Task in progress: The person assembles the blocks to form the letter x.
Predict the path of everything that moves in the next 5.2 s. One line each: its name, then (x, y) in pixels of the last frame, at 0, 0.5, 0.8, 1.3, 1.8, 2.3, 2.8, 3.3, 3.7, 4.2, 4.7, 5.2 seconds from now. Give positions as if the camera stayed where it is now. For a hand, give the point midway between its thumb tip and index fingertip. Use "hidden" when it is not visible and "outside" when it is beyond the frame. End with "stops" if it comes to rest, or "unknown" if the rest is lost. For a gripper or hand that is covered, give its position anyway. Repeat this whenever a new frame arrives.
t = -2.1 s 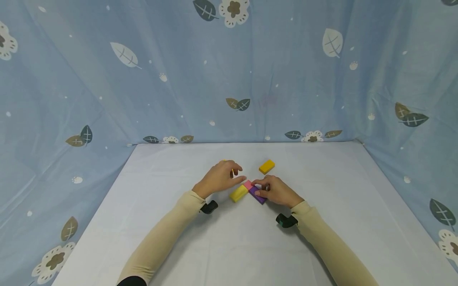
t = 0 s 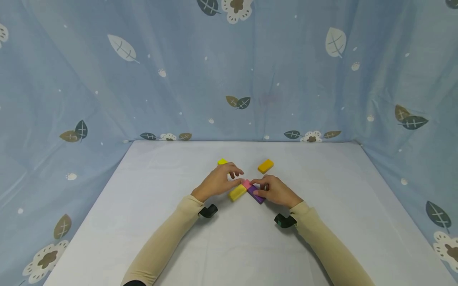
left hand: (241, 179) (242, 181) (242, 181) (242, 183) (243, 185) stops
right hand: (252, 190) (251, 190) (252, 190) (252, 190) (252, 191) (252, 190) (252, 190) (251, 190) (252, 189) (251, 190) (251, 188) (261, 178)

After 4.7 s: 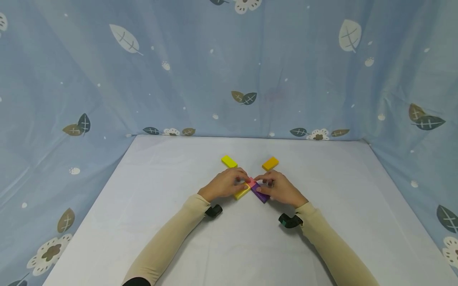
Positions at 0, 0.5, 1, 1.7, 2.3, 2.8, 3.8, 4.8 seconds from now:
right hand: (255, 187) (266, 177) (277, 163) (282, 157) (280, 158) (277, 161) (270, 164) (272, 165)

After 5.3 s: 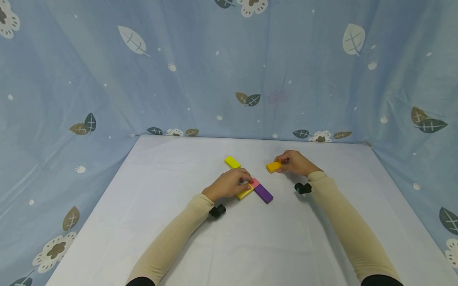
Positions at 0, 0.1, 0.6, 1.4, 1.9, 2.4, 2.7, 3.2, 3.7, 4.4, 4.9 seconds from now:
orange rectangular block: (274, 166) (274, 166) (274, 166) (272, 166) (271, 166) (269, 168) (268, 168) (267, 170) (266, 172) (264, 174) (264, 175)
right hand: (275, 167) (275, 167) (275, 166) (274, 166) (271, 167) (270, 168) (269, 168) (268, 171) (267, 172) (265, 175) (264, 177)

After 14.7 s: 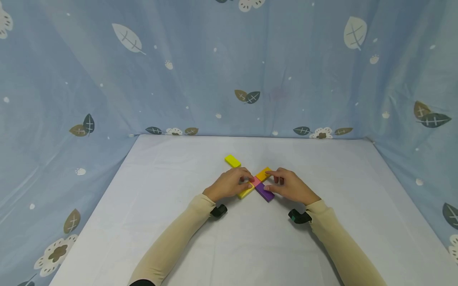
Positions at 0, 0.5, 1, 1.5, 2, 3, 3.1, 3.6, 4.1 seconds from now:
left hand: (252, 185) (251, 185) (251, 185) (251, 185) (252, 185) (252, 184) (251, 182) (242, 173) (234, 163)

